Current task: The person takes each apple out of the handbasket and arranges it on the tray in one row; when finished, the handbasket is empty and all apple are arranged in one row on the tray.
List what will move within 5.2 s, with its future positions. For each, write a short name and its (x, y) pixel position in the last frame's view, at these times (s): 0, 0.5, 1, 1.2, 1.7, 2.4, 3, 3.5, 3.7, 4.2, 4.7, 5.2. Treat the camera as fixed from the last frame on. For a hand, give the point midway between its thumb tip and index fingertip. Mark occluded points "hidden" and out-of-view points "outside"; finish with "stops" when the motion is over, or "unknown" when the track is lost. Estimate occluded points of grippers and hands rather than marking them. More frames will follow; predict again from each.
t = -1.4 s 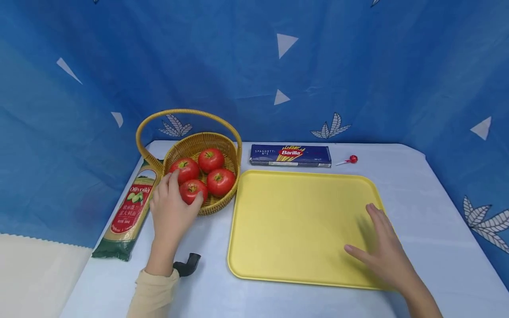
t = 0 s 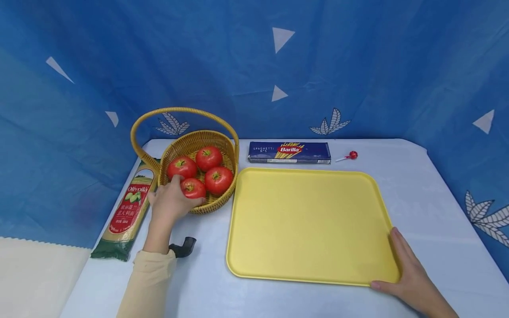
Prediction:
large red apple: (192, 191) (187, 186) (196, 186) (229, 192) (321, 205) (365, 198) (372, 200) (369, 200) stops
left hand: (188, 190) (185, 185) (198, 183) (232, 189) (326, 206) (371, 199) (376, 199) (371, 194) (339, 188) (223, 173) (214, 177) (218, 179)

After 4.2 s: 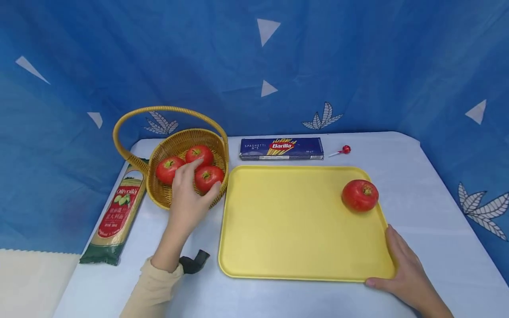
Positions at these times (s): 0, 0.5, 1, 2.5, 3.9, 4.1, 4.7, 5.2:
red apple: (209, 179) (209, 179) (210, 179) (241, 186) (323, 195) stops
left hand: (211, 173) (203, 177) (209, 178) (245, 185) (327, 195) stops

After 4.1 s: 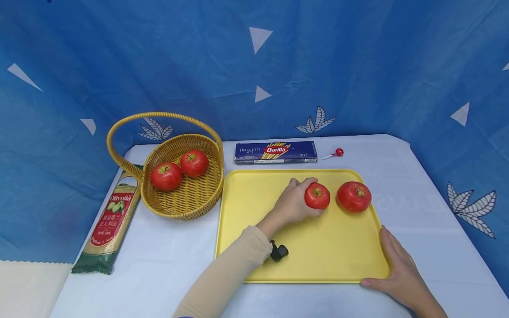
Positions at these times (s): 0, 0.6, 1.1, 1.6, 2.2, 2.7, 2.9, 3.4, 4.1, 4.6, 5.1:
red apple: (166, 177) (166, 177) (166, 177) (166, 177) (166, 177) (167, 175) (168, 175) (169, 175) (173, 176) (177, 178) (172, 178)
left hand: (321, 197) (323, 198) (321, 197) (280, 198) (186, 182) (164, 175) (161, 175) (162, 177) (166, 178) (171, 179) (170, 176)

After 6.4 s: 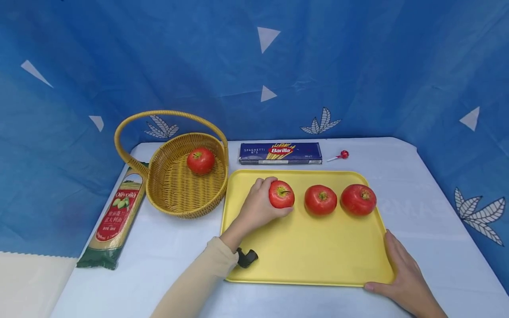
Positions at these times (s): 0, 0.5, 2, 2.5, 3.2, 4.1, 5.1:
red apple: (200, 161) (200, 161) (200, 161) (200, 161) (201, 159) (199, 161) (208, 177)
left hand: (284, 195) (289, 195) (188, 159) (191, 159) (196, 159) (197, 162) (212, 175)

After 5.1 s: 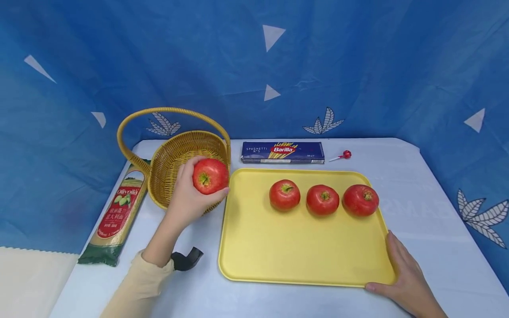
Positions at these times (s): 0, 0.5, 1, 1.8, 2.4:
red apple: (211, 176) (248, 192) (253, 194) stops
left hand: (214, 174) (250, 191) (254, 192) (254, 191) (244, 200)

